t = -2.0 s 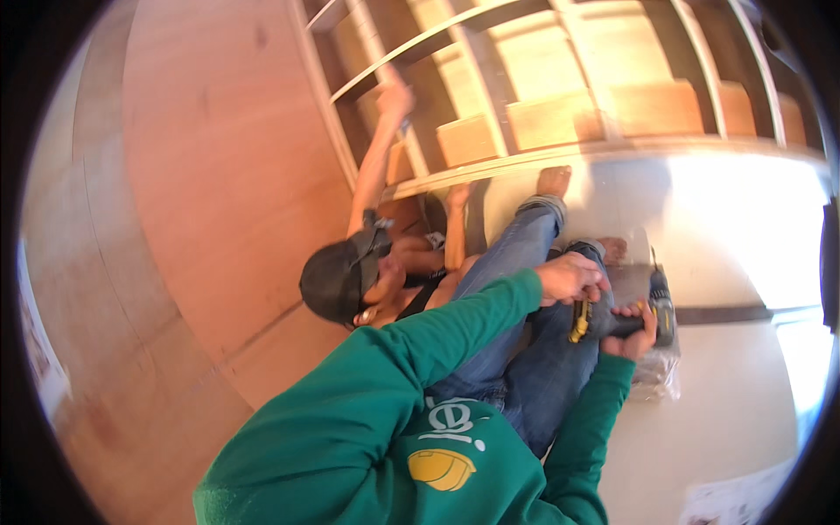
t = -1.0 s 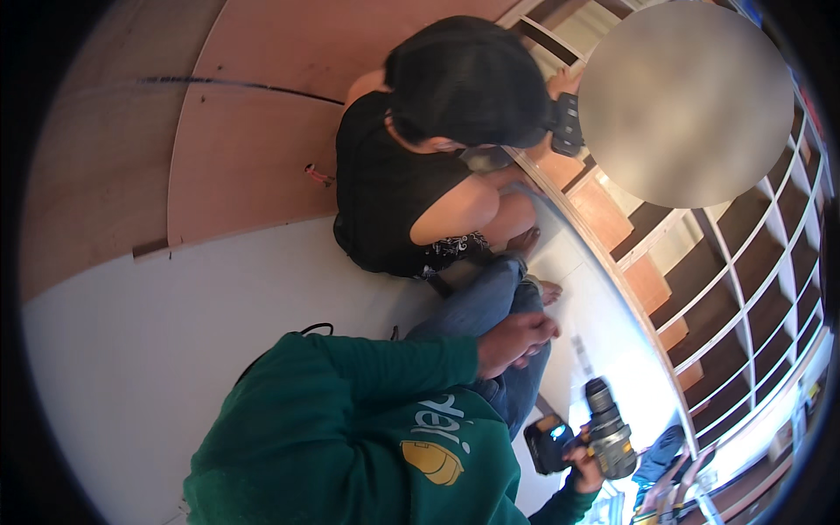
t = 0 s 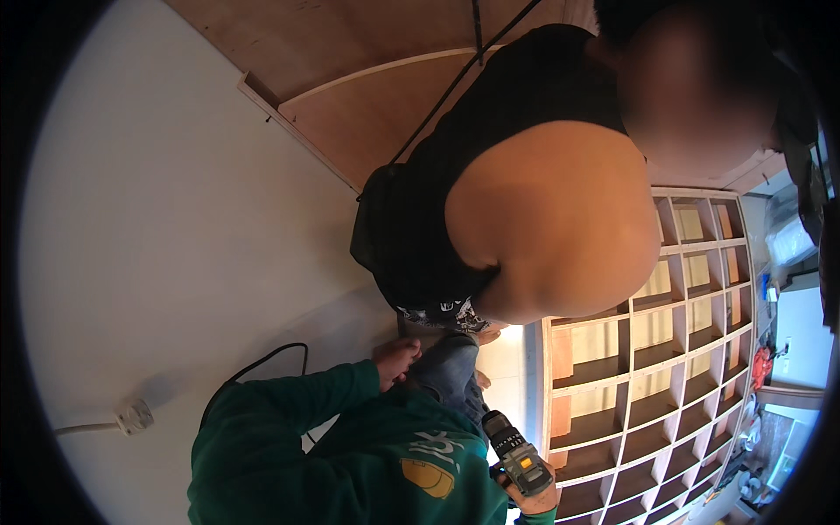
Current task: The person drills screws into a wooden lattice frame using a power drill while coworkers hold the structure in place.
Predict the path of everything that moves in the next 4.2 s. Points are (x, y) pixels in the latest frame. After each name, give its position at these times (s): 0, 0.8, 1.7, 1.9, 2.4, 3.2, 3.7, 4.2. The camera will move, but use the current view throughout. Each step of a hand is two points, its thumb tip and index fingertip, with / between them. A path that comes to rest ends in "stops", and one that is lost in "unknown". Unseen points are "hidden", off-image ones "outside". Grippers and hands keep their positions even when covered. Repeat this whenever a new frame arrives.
black and yellow cordless drill: (520, 463) (502, 474) (488, 479) (504, 490) hidden hidden (516, 338) (541, 320)
left hand: (418, 342)/(420, 357) (431, 348)/(425, 357) (427, 299)/(420, 302) (426, 279)/(417, 282) (478, 276)/(483, 273) (450, 286)/(442, 283) (443, 273)/(439, 276) (529, 266)/(525, 267)
right hand: (498, 480)/(509, 460) (486, 493)/(503, 475) (468, 492)/(485, 477) (482, 494)/(497, 483) (501, 470)/(515, 462) (429, 394)/(436, 409) (503, 327)/(513, 336) (520, 304)/(531, 308)

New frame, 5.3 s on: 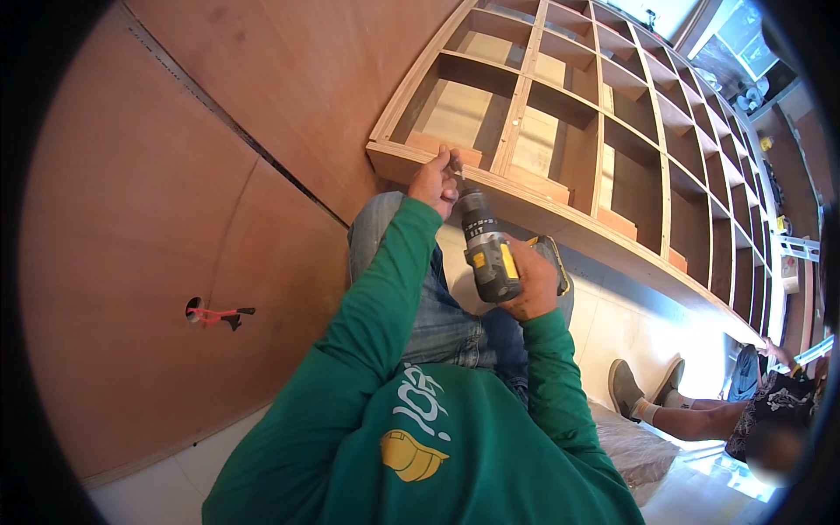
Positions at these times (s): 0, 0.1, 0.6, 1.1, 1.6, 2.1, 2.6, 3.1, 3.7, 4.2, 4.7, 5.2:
black and yellow cordless drill: (496, 260) (484, 266) (454, 282) (457, 249) (429, 265) (498, 294) (504, 297) (471, 305) (470, 297) stops
small dark screw: (458, 173) (454, 177) (432, 206) (433, 142) (426, 174) (507, 198) (546, 221) (477, 232) (481, 218) stops
left hand: (442, 146)/(453, 155) (441, 152)/(451, 162) (433, 182)/(438, 194) (422, 116)/(437, 127) (427, 164)/(435, 175) (508, 176)/(517, 190) (550, 205)/(552, 216) (486, 217)/(488, 228) (485, 211)/(488, 220) stops
right hand: (485, 278)/(497, 233) (480, 287)/(491, 241) (469, 307)/(465, 263) (465, 284)/(468, 227) (445, 297)/(448, 254) (495, 317)/(516, 267) (486, 285)/(507, 279) (481, 319)/(487, 293) (470, 318)/(486, 291) (474, 315)/(487, 290) (476, 314)/(488, 290) (479, 310)/(489, 292)

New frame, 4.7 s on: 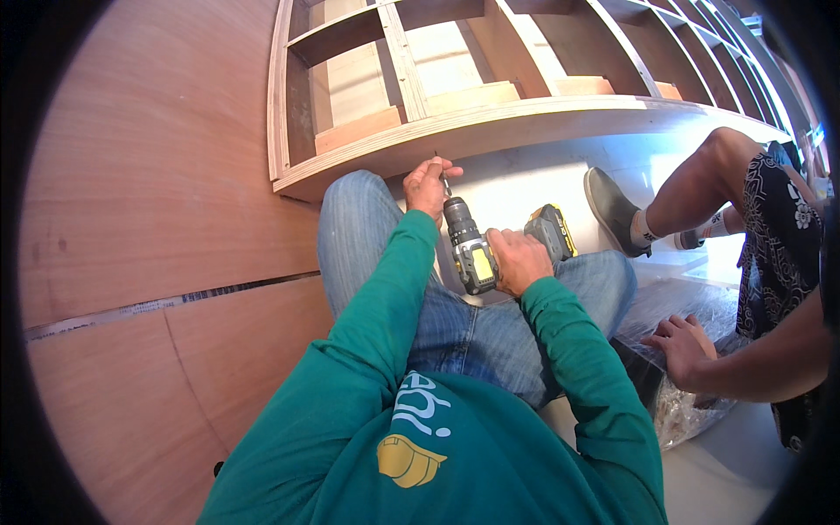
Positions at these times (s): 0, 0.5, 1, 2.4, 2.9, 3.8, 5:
black and yellow cordless drill: (480, 257) (482, 254) (484, 255) (492, 246) (497, 243) (496, 247) (480, 248)
left hand: (438, 157)/(447, 164) (436, 157)/(446, 163) (437, 156)/(449, 163) (301, 177)/(313, 167) (316, 189)/(324, 180) (311, 195)/(323, 190) (328, 172)/(324, 189)
right hand: (496, 271)/(493, 241) (498, 264)/(496, 241) (499, 264)/(498, 242) (506, 257)/(501, 235) (511, 262)/(502, 229) (510, 266)/(502, 236) (499, 260)/(495, 236)

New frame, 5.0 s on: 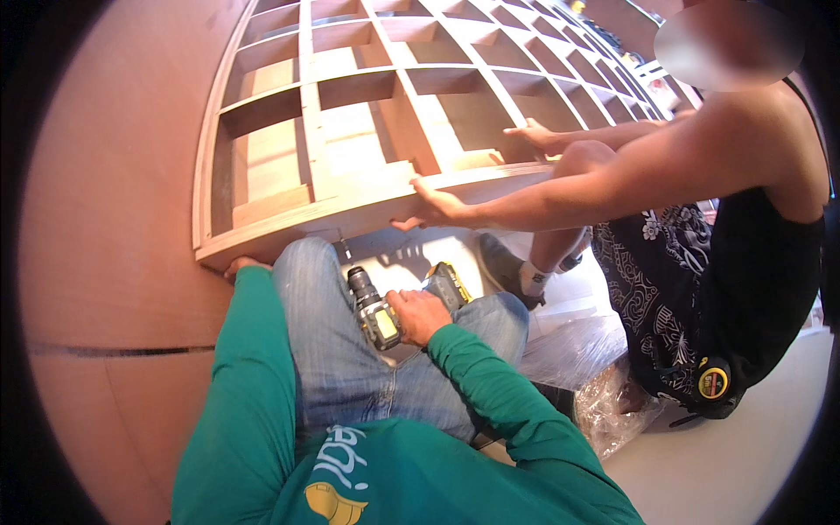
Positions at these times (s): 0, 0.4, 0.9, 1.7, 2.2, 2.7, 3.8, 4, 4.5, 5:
black and yellow cordless drill: (383, 315) (384, 319) (405, 305) (404, 304) (361, 312) (356, 313) (374, 315) (374, 314) (381, 313) (373, 313)
left hand: (242, 246)/(238, 263) (225, 257)/(238, 263) (227, 268)/(242, 266) (226, 258)/(234, 254) (210, 238)/(224, 240) (203, 250)/(217, 253) (212, 264)/(229, 255) (215, 252)/(229, 250) (325, 229)/(316, 241) (327, 226)/(334, 239)
right hand: (403, 325)/(396, 303) (404, 322)/(397, 303) (412, 324)/(403, 299) (412, 327)/(401, 296) (386, 321)/(378, 297) (379, 322)/(371, 294) (401, 324)/(391, 298) (398, 321)/(389, 296) (405, 330)/(393, 298) (397, 324)/(389, 298)

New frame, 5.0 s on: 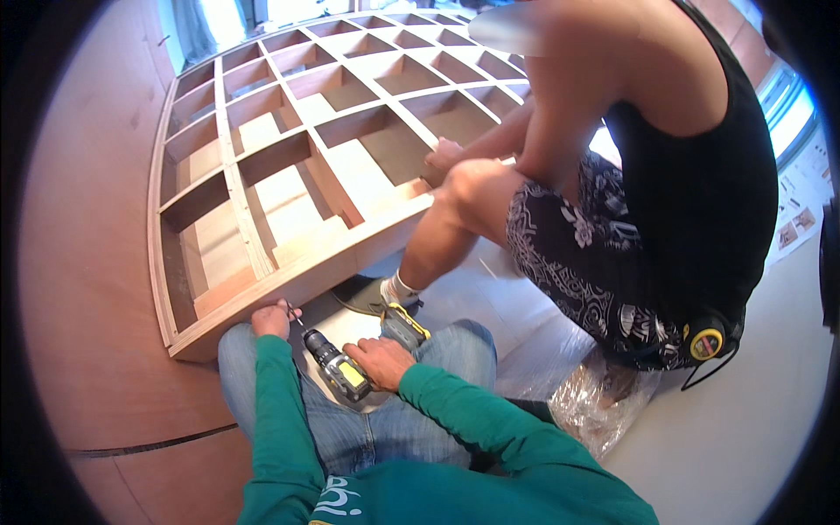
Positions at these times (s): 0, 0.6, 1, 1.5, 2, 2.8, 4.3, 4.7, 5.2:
black and yellow cordless drill: (346, 369) (450, 220) (479, 174) (495, 178) (555, 124) (625, 129) hidden hidden hidden
left hand: (280, 298)/(290, 308) (304, 301)/(301, 299) (290, 297)/(303, 301) (278, 326)/(289, 321) (273, 325)/(281, 324) (275, 325)/(279, 322) unknown
right hand: (367, 375)/(352, 353) (402, 246)/(408, 230) (442, 170)/(439, 170) (462, 170)/(456, 168) (513, 123)/(528, 113) (358, 276)/(353, 288) (355, 257)/(341, 268) stops

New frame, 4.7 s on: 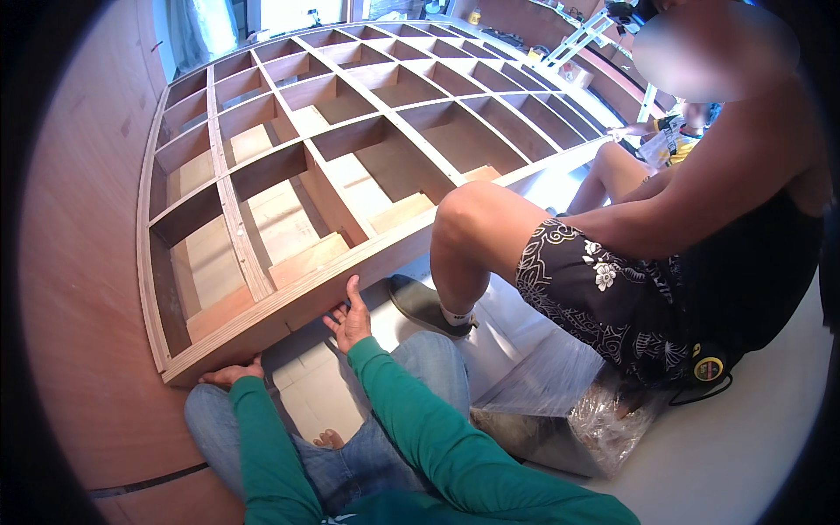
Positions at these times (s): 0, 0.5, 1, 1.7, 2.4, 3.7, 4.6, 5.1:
left hand: (199, 380)/(213, 362) (195, 381)/(210, 359) (205, 379)/(222, 363) (208, 371)/(225, 360) (204, 376)/(220, 354) (213, 370)/(231, 357) (201, 375)/(218, 352) (201, 374)/(215, 350)
right hand: (358, 276)/(343, 286) (356, 277)/(341, 286) (364, 265)/(353, 275) (349, 252)/(357, 262) (348, 252)/(347, 259) (347, 246)/(338, 253) (348, 252)/(342, 263) (344, 254)/(343, 271)

